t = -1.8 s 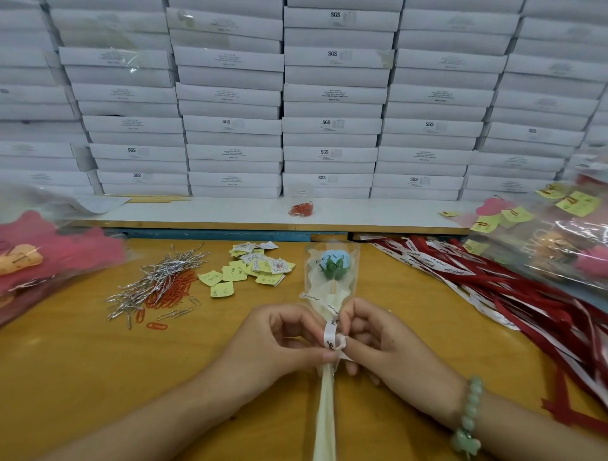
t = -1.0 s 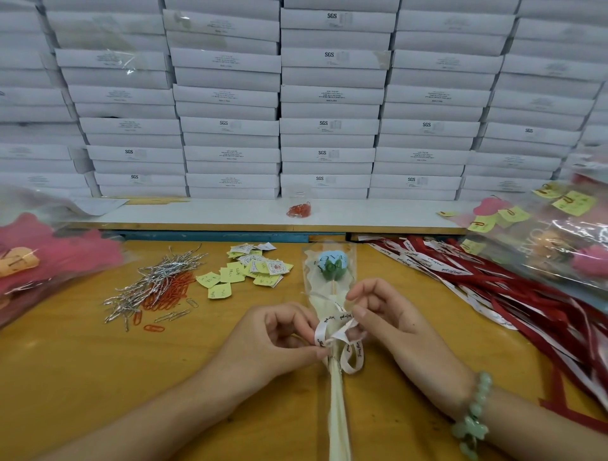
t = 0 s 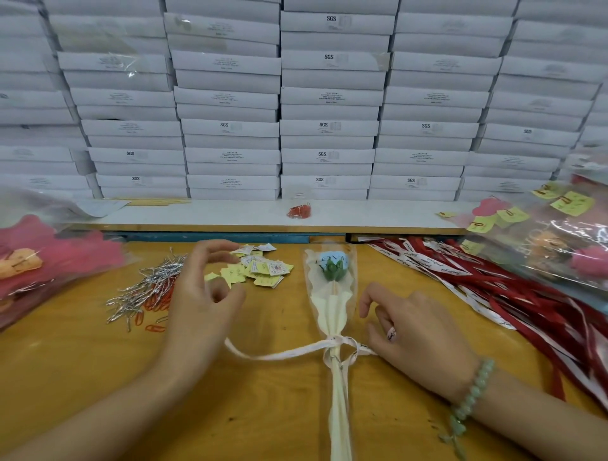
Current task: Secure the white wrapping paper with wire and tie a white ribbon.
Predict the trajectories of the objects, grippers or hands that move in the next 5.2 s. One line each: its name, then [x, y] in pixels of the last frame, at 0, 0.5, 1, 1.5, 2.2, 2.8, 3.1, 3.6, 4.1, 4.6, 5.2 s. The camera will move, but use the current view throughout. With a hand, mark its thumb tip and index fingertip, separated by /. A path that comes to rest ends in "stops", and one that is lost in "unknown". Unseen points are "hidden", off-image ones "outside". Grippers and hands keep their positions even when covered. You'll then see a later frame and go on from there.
white printed ribbon: [334, 344] [337, 354] [337, 352] [334, 358] [327, 353] [329, 353] [327, 350] [336, 356] [327, 349] [325, 349] [322, 340]
left hand: [242, 284]/[244, 246] [322, 355]/[327, 354] [297, 366]/[276, 372] [284, 371]/[262, 379] [313, 306]/[338, 319] [313, 295]/[339, 305] [311, 298]/[344, 297] [330, 335]/[344, 357] [339, 357]/[344, 360] [335, 326]/[333, 366] [322, 329]/[325, 328]
right hand: [365, 326]/[361, 319] [353, 320]/[349, 309] [392, 291]/[406, 299] [420, 308]/[410, 290] [339, 353]/[343, 354] [335, 352]/[338, 349] [335, 346]/[342, 350] [342, 307]/[343, 339] [357, 305]/[326, 319] [337, 328]/[329, 322] [337, 323]/[340, 331]

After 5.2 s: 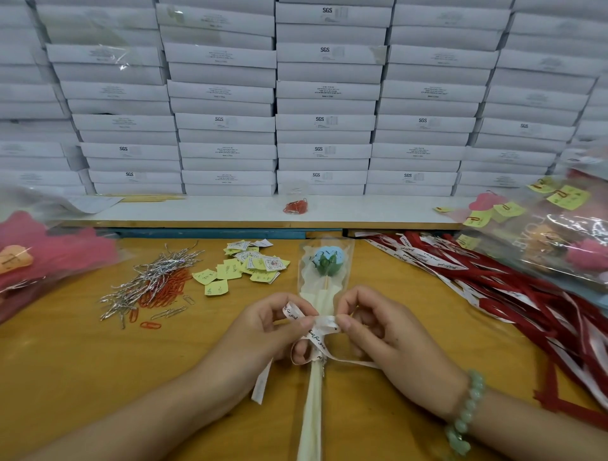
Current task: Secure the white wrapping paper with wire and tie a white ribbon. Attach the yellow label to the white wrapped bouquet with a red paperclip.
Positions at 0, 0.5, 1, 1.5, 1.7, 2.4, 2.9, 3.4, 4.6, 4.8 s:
blue flower bouquet in white and clear wrap: [322, 304] [321, 304] [324, 304] [326, 305] [330, 306] [338, 307] [334, 308] [333, 320] [327, 361] [326, 360]
white printed ribbon: [318, 335] [320, 343] [331, 342] [330, 342] [335, 343] [343, 350] [341, 348] [360, 420] stops
left hand: [319, 324]/[322, 323] [323, 343]/[324, 335] [330, 351]/[334, 342] [325, 347]/[330, 340] [319, 346]/[332, 342] [316, 369]/[324, 362] [298, 373]/[307, 363] [311, 333]/[333, 333] [292, 339]/[325, 321] [290, 339]/[325, 324]
right hand: [333, 318]/[337, 326] [319, 349]/[332, 320] [335, 338]/[329, 323] [332, 332]/[329, 331] [336, 318]/[335, 324] [365, 330]/[371, 317] [368, 327]/[369, 319] [353, 302]/[332, 315] [287, 253]/[281, 247] [271, 260]/[267, 247]

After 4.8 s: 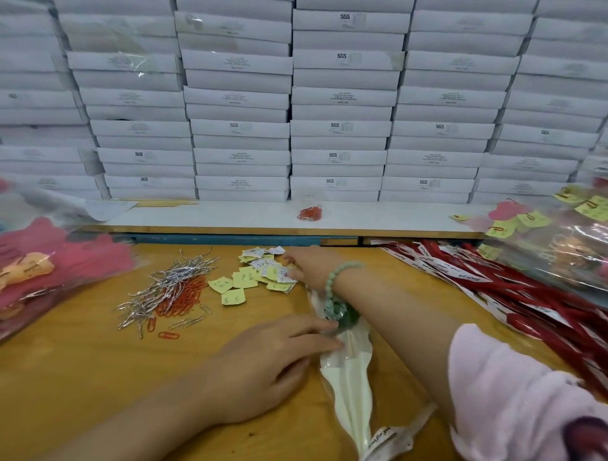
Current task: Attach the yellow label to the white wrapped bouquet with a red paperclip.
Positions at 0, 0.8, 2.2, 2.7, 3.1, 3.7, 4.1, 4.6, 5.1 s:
blue flower bouquet in white and clear wrap: [348, 375] [348, 373] [350, 378] [374, 409] [380, 427] stops
yellow paper label: hidden [281, 267] [275, 258] [378, 274] [378, 274] [376, 276] [375, 277] [368, 272] [359, 283]
left hand: [313, 354]/[348, 339] [314, 352]/[347, 338] [310, 354]/[348, 343] [320, 369]/[360, 361] [261, 270]/[282, 276] [193, 310]/[195, 303] [189, 294]/[188, 299] [187, 300]/[196, 298] [188, 284]/[195, 287]
right hand: [287, 268]/[283, 254] [280, 257]/[279, 257] [280, 245]/[284, 249] [380, 271]/[386, 259] [379, 274]/[382, 263] [378, 276]/[379, 266] [376, 272]/[376, 268] [370, 266]/[370, 265] [356, 272]/[355, 280]

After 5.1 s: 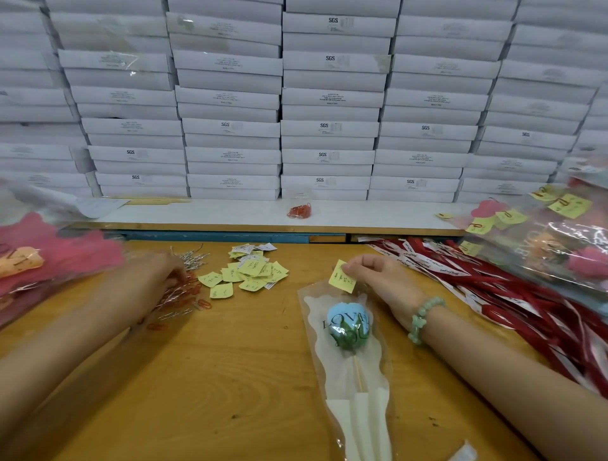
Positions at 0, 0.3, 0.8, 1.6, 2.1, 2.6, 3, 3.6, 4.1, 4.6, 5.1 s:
yellow paper label: [343, 277] [340, 287] [338, 289] stops
left hand: [177, 278]/[184, 281] [179, 274]/[177, 282] [174, 267]/[171, 274] [164, 265]/[177, 269] [171, 272]/[182, 274] [168, 271]/[181, 274] [170, 267]/[184, 269] [147, 266]/[160, 279] [173, 275]/[184, 272] [215, 301]/[222, 301] [203, 291]/[205, 298]
right hand: [340, 266]/[339, 274] [336, 277]/[338, 281] [334, 280]/[337, 285] stops

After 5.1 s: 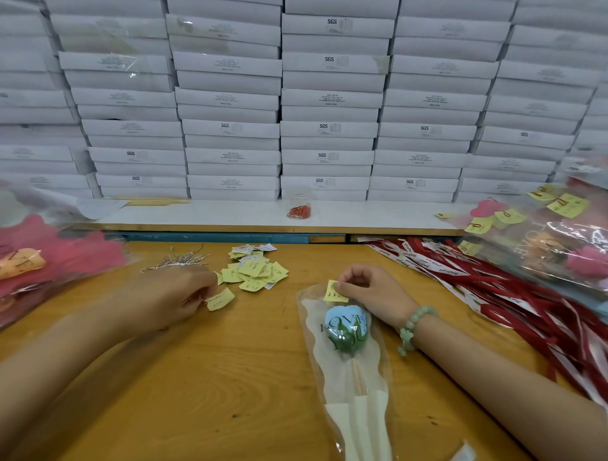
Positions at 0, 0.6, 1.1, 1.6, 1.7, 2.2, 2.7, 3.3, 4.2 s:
blue flower bouquet in white and clear wrap: [357, 413] [357, 413] [357, 413] [356, 431] [357, 433] [357, 439] stops
yellow paper label: [335, 292] [336, 291] [329, 291] [327, 292] [326, 293] [326, 303] stops
red paperclip: hidden [197, 291] [287, 276] [317, 286] [317, 288] [316, 288] [316, 289] [335, 273] [329, 274]
left hand: [203, 292]/[206, 298] [199, 289]/[208, 285] [289, 282]/[291, 275] [321, 294]/[323, 288] [322, 294]/[324, 289] [321, 295]/[323, 290] [324, 302]/[328, 295] stops
right hand: [332, 283]/[334, 287] [331, 282]/[334, 286] [330, 281]/[329, 285] [325, 288]/[322, 282] [326, 286]/[318, 281] [324, 292]/[321, 288] [314, 292]/[316, 286] [334, 262]/[335, 262] [337, 267]/[343, 270]

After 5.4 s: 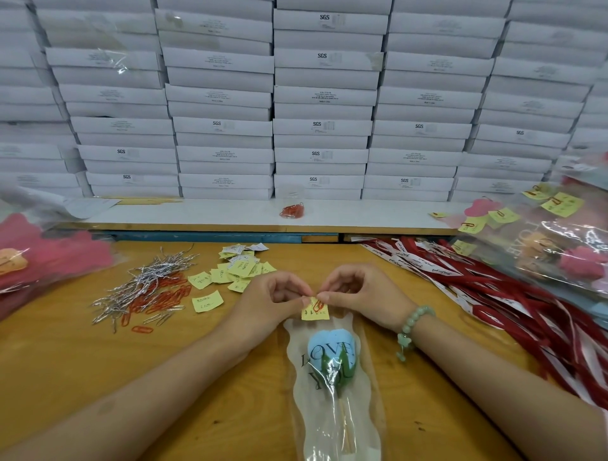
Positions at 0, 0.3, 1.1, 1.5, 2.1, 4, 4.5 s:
red paperclip: [318, 304] [327, 289] [321, 289] [319, 287] [317, 292] hidden hidden
right hand: [317, 297]/[319, 293] [324, 281]/[323, 282] [323, 286]/[324, 282] [322, 282]/[318, 277] [319, 286]/[313, 286] unknown

